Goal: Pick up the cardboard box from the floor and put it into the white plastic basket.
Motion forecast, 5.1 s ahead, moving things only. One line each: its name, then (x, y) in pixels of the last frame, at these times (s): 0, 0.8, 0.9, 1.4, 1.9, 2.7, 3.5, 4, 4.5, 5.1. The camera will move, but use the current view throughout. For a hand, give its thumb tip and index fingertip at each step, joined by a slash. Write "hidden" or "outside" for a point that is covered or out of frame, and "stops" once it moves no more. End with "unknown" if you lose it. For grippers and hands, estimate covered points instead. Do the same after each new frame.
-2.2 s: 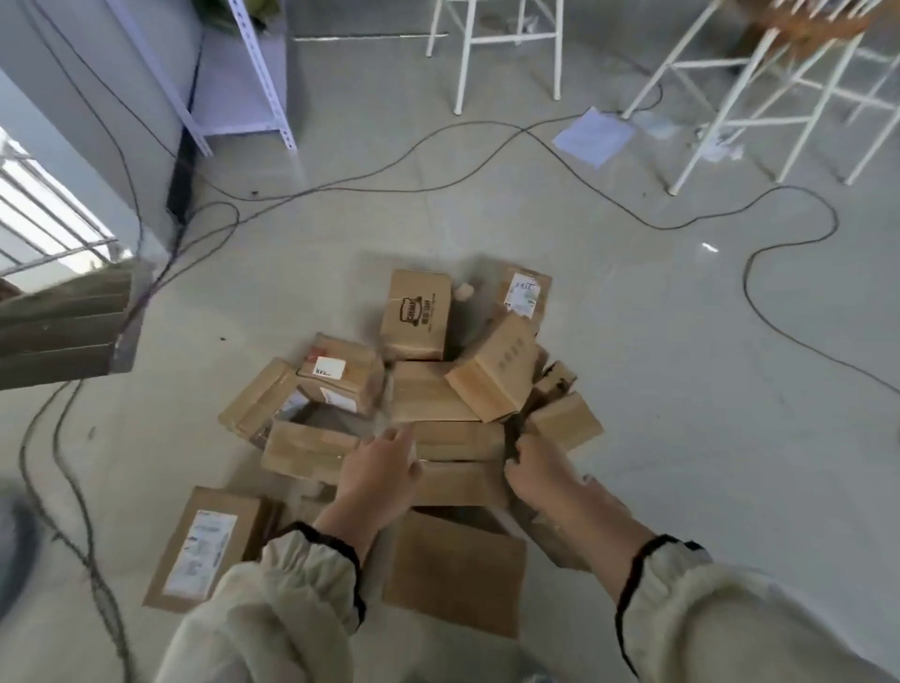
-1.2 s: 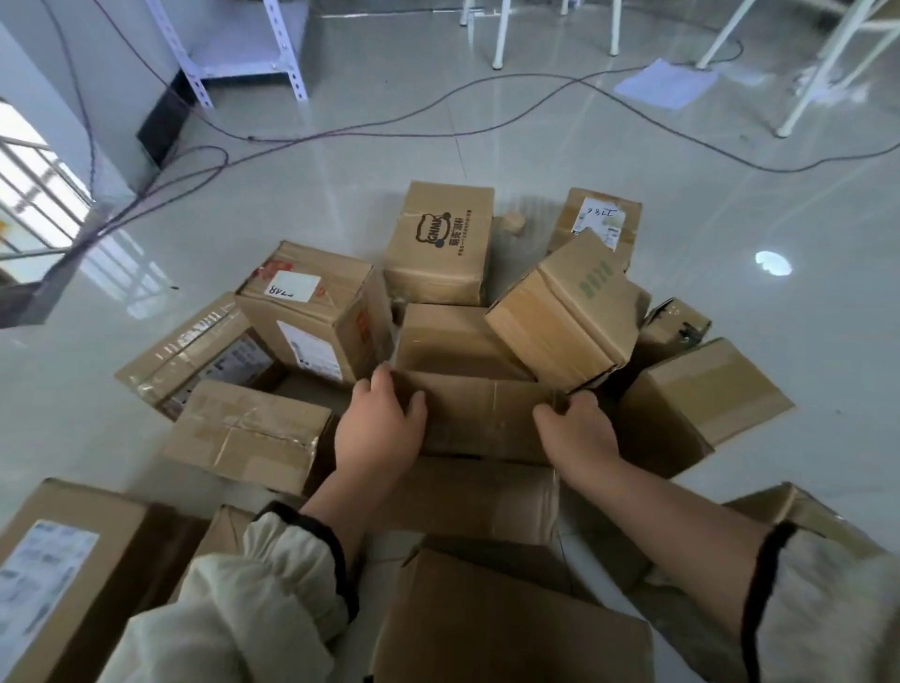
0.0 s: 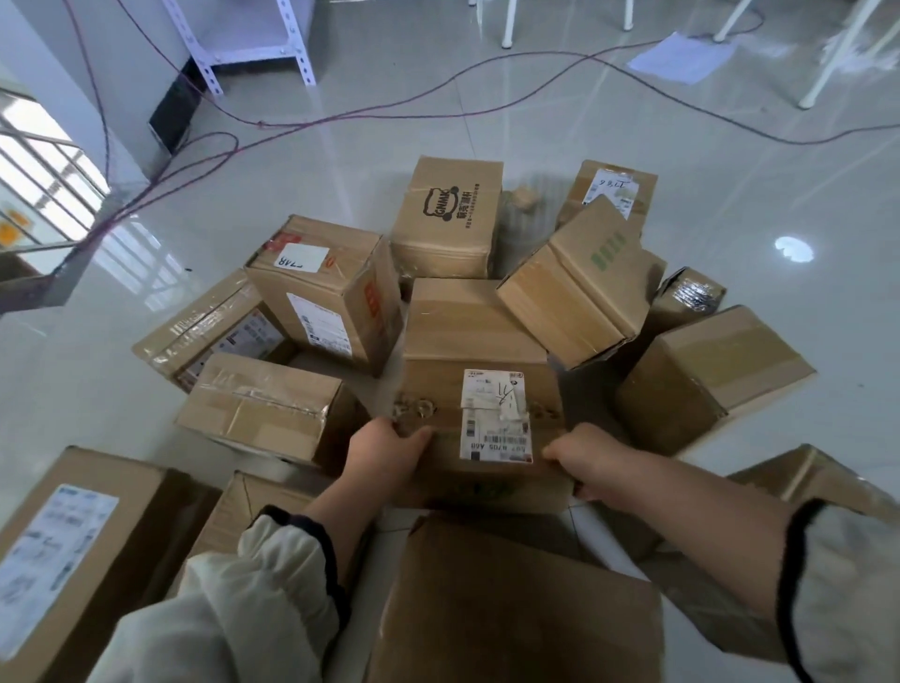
cardboard box with white label and crinkled tape: (481, 431) (487, 448) (484, 449) (478, 476) (481, 460) (483, 440) hidden hidden hidden hidden
left hand: (426, 423)/(406, 435) (417, 424)/(376, 408) (422, 449)/(395, 457) (435, 429)/(411, 402) (431, 459)/(369, 405) (420, 447)/(403, 431) unknown
right hand: (543, 454)/(541, 462) (547, 418)/(596, 386) (538, 410)/(564, 373) (542, 473)/(558, 492) (541, 446)/(550, 462) (544, 428)/(551, 423) unknown

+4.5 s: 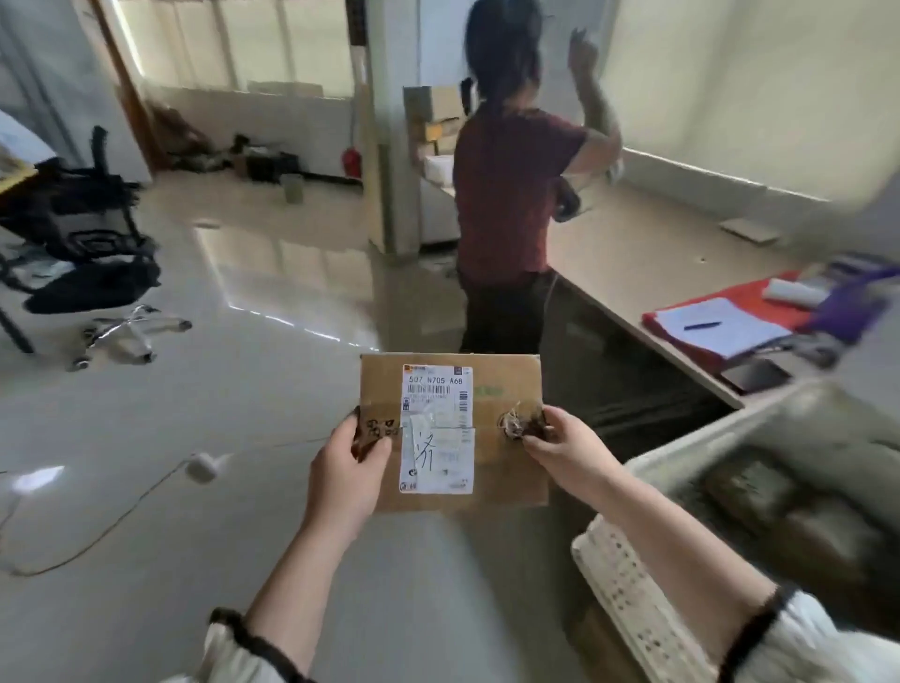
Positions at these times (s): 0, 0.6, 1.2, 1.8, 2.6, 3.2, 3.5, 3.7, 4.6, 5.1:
cardboard box with white label and crinkled tape: (453, 430) (851, 498) (757, 540) (731, 542) (727, 521) (728, 527) (728, 527) (728, 527) hidden hidden
left hand: (382, 441)/(387, 419) (786, 451)/(780, 431) (722, 500)/(716, 495) (697, 525)/(661, 511) (695, 507)/(678, 522) (769, 462)/(753, 461) (744, 426)/(726, 424) (693, 402)/(673, 393) outside unknown
right hand: (523, 438)/(512, 419) outside (795, 567)/(796, 577) (776, 572)/(788, 587) (779, 554)/(790, 563) (864, 495)/(867, 501) (822, 445)/(825, 448) (760, 417)/(757, 416) outside outside

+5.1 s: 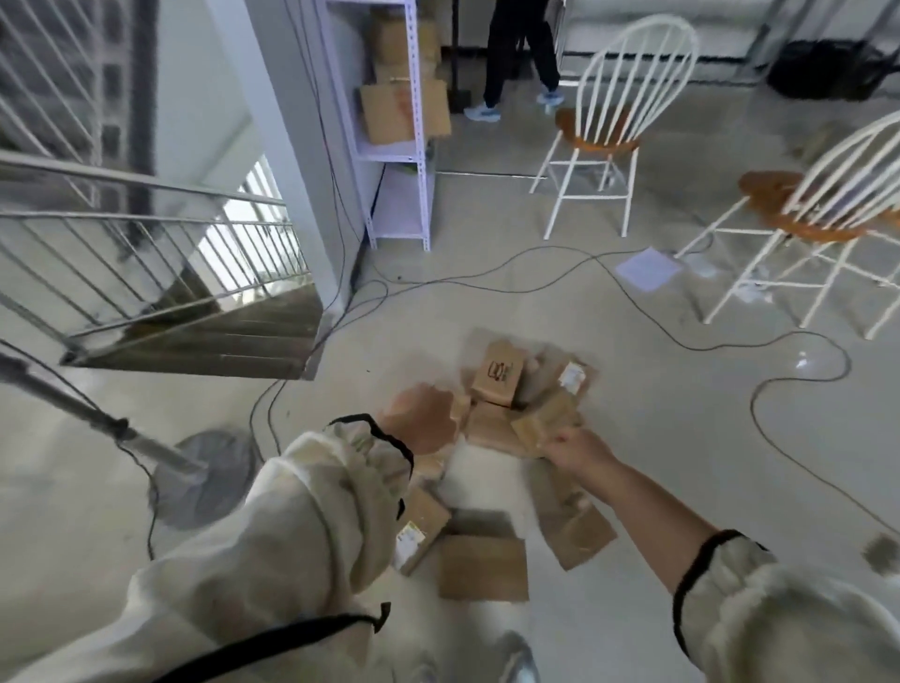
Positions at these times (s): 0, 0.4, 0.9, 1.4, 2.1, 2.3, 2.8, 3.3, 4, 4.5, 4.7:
long cardboard box with small white label: (482, 568) (482, 568) (488, 571) (492, 517) (487, 490) (490, 497) (491, 497) (484, 504) (494, 514) (483, 505) (484, 507)
left hand: (449, 413)/(450, 397) (468, 496)/(463, 490) (468, 558)/(460, 539) (473, 507)/(472, 482) (462, 485)/(454, 470) (461, 502)/(456, 499) (459, 502)/(449, 486) (456, 485)/(442, 473) (457, 496)/(452, 484) (448, 486)/(448, 487) (448, 486)/(448, 485)

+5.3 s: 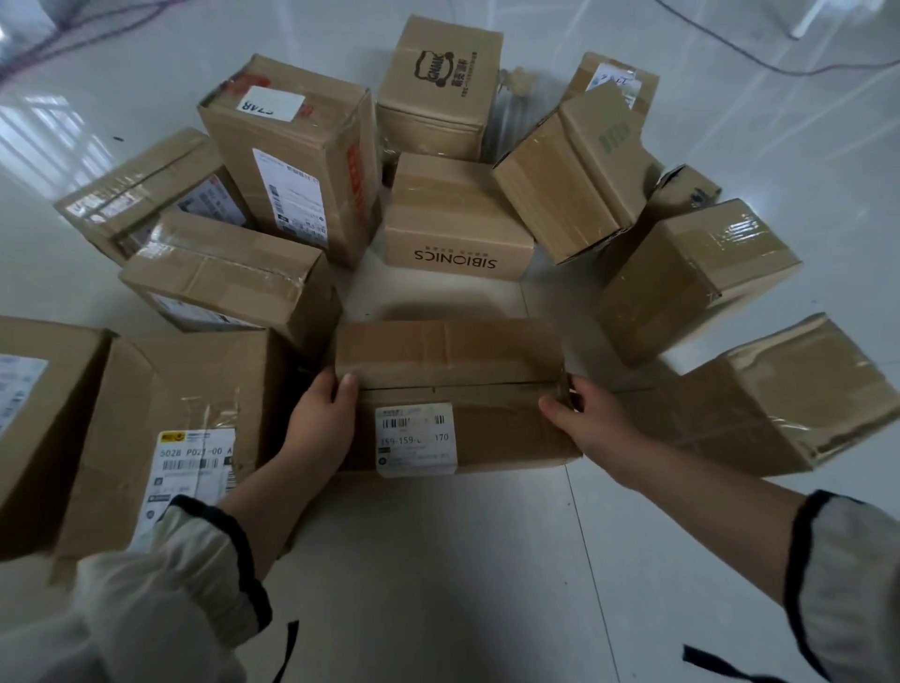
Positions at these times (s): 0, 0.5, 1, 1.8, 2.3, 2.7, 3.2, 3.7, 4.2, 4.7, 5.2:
long cardboard box with small white label: (453, 394) (450, 361) hidden hidden hidden hidden hidden hidden hidden hidden hidden
left hand: (352, 370)/(353, 364) (333, 325)/(330, 339) unknown
right hand: (535, 395)/(538, 379) (542, 368)/(541, 380) unknown

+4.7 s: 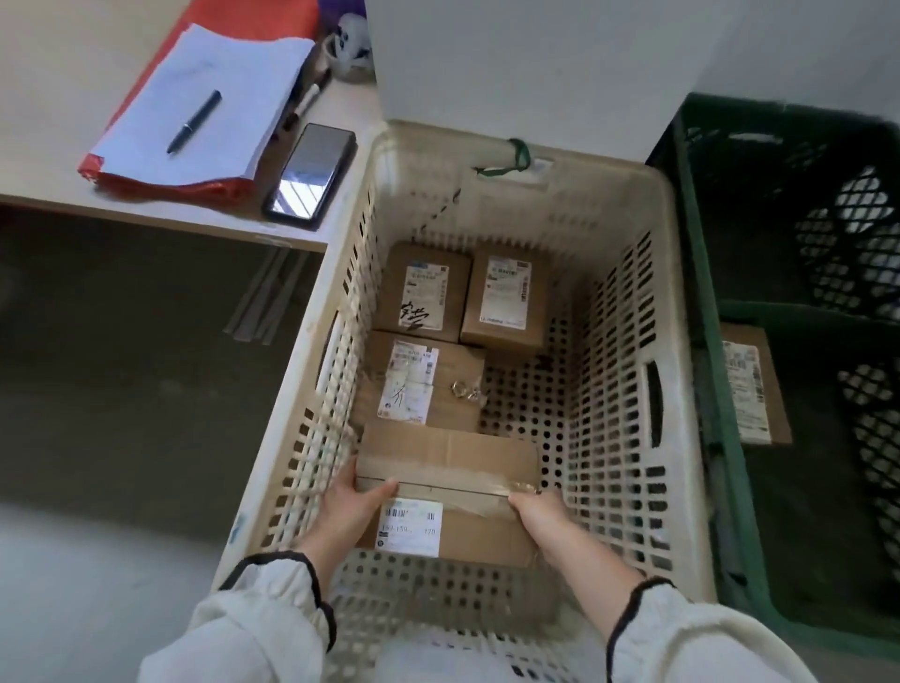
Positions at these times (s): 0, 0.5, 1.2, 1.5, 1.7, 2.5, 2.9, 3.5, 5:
long cardboard box with small white label: (447, 493) (423, 498) (414, 498) (411, 497) (415, 496) outside hidden hidden hidden
left hand: (399, 483)/(376, 460) (386, 483)/(348, 466) (364, 524)/(329, 556) (357, 520)/(348, 552) (372, 504)/(341, 536) outside unknown
right hand: (512, 498)/(539, 493) (480, 499)/(508, 485) (475, 497)/(510, 455) (466, 497)/(508, 449) (482, 492)/(509, 441) outside/(36, 538) unknown

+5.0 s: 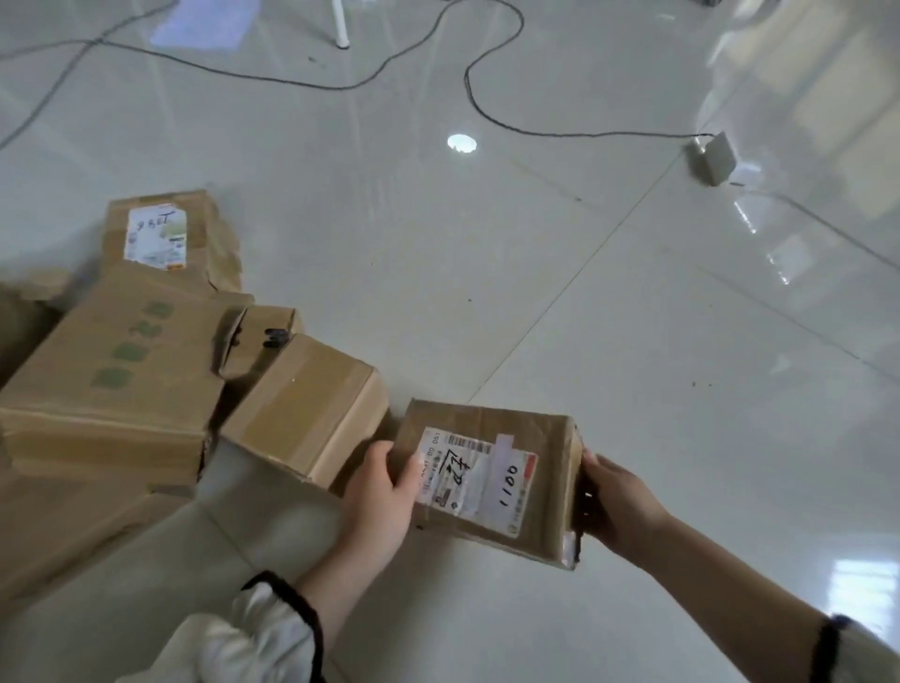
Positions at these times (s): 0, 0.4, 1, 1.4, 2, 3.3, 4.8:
cardboard box with label marked 1100: (488, 479) (515, 484) (503, 482) (494, 481) (489, 474) hidden hidden
left hand: (415, 454)/(394, 447) (460, 456)/(440, 467) (425, 435)/(443, 450) (438, 434)/(455, 451) (442, 434)/(455, 450) unknown
right hand: (583, 452)/(553, 462) (600, 503)/(580, 491) (577, 495)/(570, 515) (542, 495)/(527, 492) (537, 478)/(513, 479) unknown

